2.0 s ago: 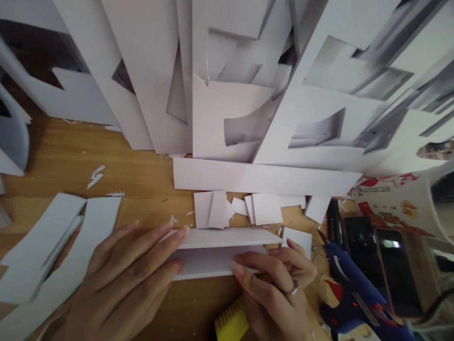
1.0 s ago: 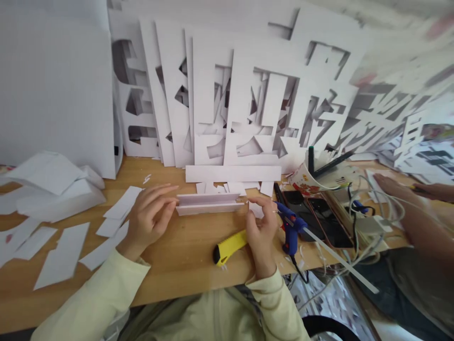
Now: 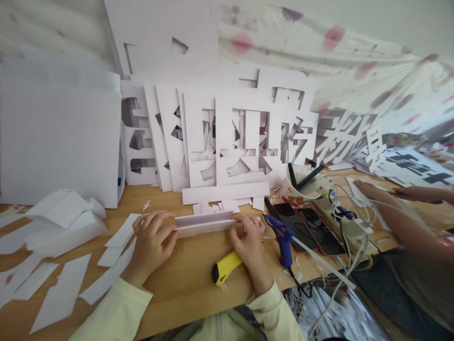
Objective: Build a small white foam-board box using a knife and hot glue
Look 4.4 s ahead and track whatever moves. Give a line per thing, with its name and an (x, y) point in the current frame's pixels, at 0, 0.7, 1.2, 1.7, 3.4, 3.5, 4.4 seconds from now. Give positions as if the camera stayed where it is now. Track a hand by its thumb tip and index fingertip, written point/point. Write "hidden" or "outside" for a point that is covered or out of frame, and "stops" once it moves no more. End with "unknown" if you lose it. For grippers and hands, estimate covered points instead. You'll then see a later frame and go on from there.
white foam-board channel (partly built box): (205, 224) (204, 224) (203, 223) (204, 223) (205, 234) (205, 230) (203, 223)

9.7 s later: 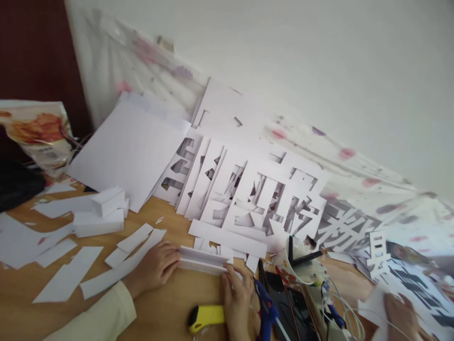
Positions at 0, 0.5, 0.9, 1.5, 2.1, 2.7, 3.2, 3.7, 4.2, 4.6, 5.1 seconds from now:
yellow utility knife: (212, 315) (212, 315) (212, 315) (212, 315) (240, 329) (240, 304) (240, 286) (238, 277) stops
left hand: (177, 257)/(180, 263) (176, 256)/(182, 261) (178, 255)/(182, 260) (179, 254)/(183, 257) (180, 256)/(181, 255) stops
right hand: (226, 274)/(221, 263) (231, 270)/(226, 263) (230, 274)/(225, 266) (205, 304)/(208, 290) (223, 339)/outside unknown

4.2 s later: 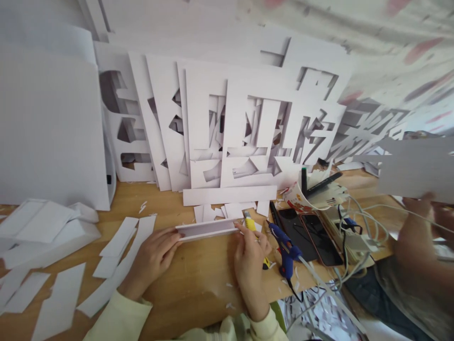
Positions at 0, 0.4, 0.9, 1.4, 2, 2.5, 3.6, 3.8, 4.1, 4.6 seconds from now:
left hand: (177, 239)/(182, 238) (177, 240)/(183, 237) (177, 242)/(179, 236) (177, 244)/(179, 240) (174, 246)/(178, 238) (179, 247)/(178, 241) (180, 248)/(179, 242) (179, 249)/(176, 240) (218, 263)/(222, 256) (230, 265)/(221, 272)
right hand: (245, 235)/(235, 225) (245, 235)/(234, 225) (237, 232)/(233, 224) (236, 232)/(231, 230) (237, 233)/(231, 230) (237, 238)/(232, 228) (236, 244)/(233, 225) (241, 246)/(241, 226) (244, 251)/(243, 248) (245, 269)/(239, 260)

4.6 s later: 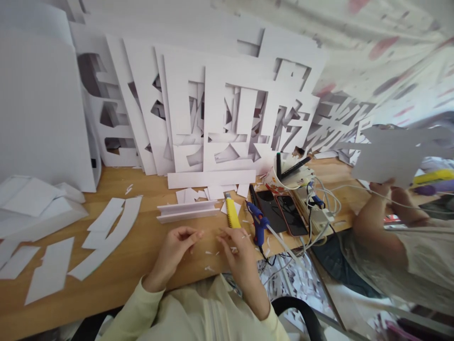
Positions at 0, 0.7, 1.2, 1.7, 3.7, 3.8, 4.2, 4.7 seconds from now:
left hand: (206, 231)/(200, 239) (222, 231)/(217, 240) (188, 257)/(185, 267) (232, 255)/(230, 269) (225, 234)/(230, 242) (233, 245)/(236, 257) (212, 259)/(217, 267) (204, 234)/(209, 225)
right hand: (221, 236)/(216, 230) (227, 259)/(215, 256) (198, 247)/(196, 258) (224, 240)/(217, 248) (225, 243)/(224, 260) (226, 229)/(223, 245) (212, 233)/(214, 251) (207, 253)/(213, 228)

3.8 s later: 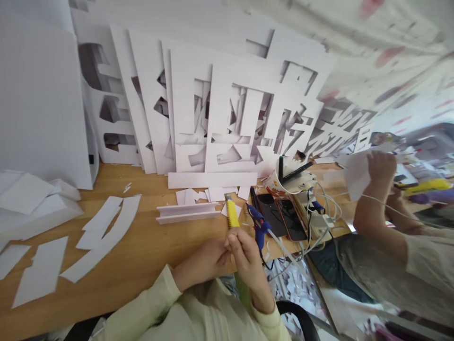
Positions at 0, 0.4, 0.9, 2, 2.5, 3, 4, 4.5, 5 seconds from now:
left hand: (234, 249)/(237, 262) (216, 266)/(219, 274) (207, 239)/(211, 229) (183, 243)/(193, 241) (201, 251)/(197, 232) (205, 239)/(214, 237) unknown
right hand: (229, 234)/(225, 250) (213, 237)/(215, 255) (209, 259)/(216, 232) (235, 226)/(229, 243) (226, 235)/(226, 239) (228, 238)/(230, 241) (237, 251)/(234, 228) (189, 252)/(194, 228) (178, 246)/(175, 246)

